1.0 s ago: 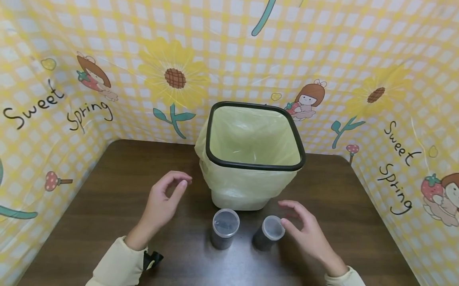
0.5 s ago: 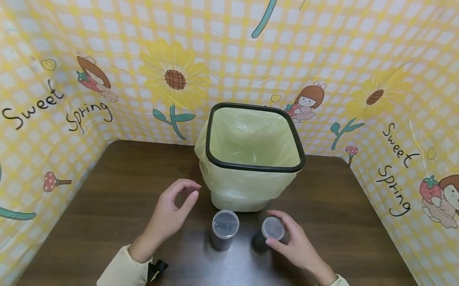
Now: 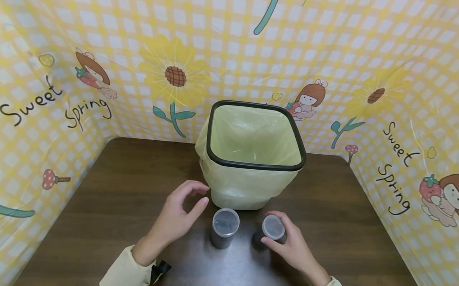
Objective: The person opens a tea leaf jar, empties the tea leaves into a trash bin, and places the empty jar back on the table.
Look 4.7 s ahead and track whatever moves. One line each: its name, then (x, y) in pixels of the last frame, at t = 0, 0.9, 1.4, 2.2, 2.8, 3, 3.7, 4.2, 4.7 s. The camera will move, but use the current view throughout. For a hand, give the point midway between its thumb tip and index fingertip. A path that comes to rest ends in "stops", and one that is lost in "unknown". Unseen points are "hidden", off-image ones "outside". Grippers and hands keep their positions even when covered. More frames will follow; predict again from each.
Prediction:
clear plastic tea leaf jar: (268, 234) (270, 230) (269, 219) (265, 209) (255, 207) (254, 206) (253, 201) stops
translucent round jar lid: (273, 227) (282, 221) (285, 210) (283, 198) (274, 197) (273, 197) (271, 190) stops
left hand: (201, 194) (210, 195) (223, 198) (235, 201) (245, 210) stops
right hand: (257, 225) (264, 219) (265, 208) (261, 196) (253, 194) (251, 195) (255, 185) stops

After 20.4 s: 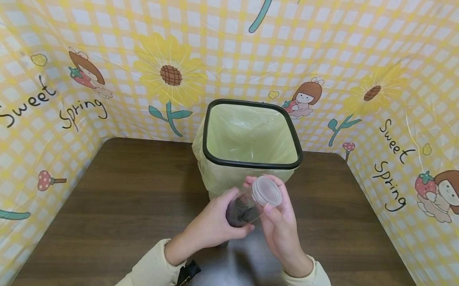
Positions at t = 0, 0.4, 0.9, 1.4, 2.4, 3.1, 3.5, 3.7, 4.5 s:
translucent round jar lid: (267, 192) (266, 192) (266, 191) (265, 191) (264, 190) (265, 191) (269, 188) (272, 186) (294, 183)
right hand: (255, 188) (255, 187) (255, 186) (255, 185) (254, 188) (255, 186) (259, 184) (261, 183) (283, 179)

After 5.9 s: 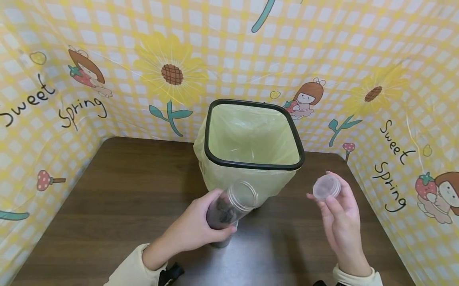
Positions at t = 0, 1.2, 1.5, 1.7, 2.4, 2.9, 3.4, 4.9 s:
clear plastic tea leaf jar: (231, 206) (185, 191) (181, 187) (178, 186) (169, 182) (167, 181) (165, 179) (167, 164)
translucent round jar lid: (326, 188) (328, 205) (327, 210) (327, 213) (326, 222) stops
left hand: (226, 214) (189, 196) (185, 191) (182, 192) (174, 190) (171, 188) (170, 186) (170, 175)
right hand: (316, 182) (318, 201) (317, 206) (315, 209) (313, 219) (313, 220) (315, 217) (310, 187)

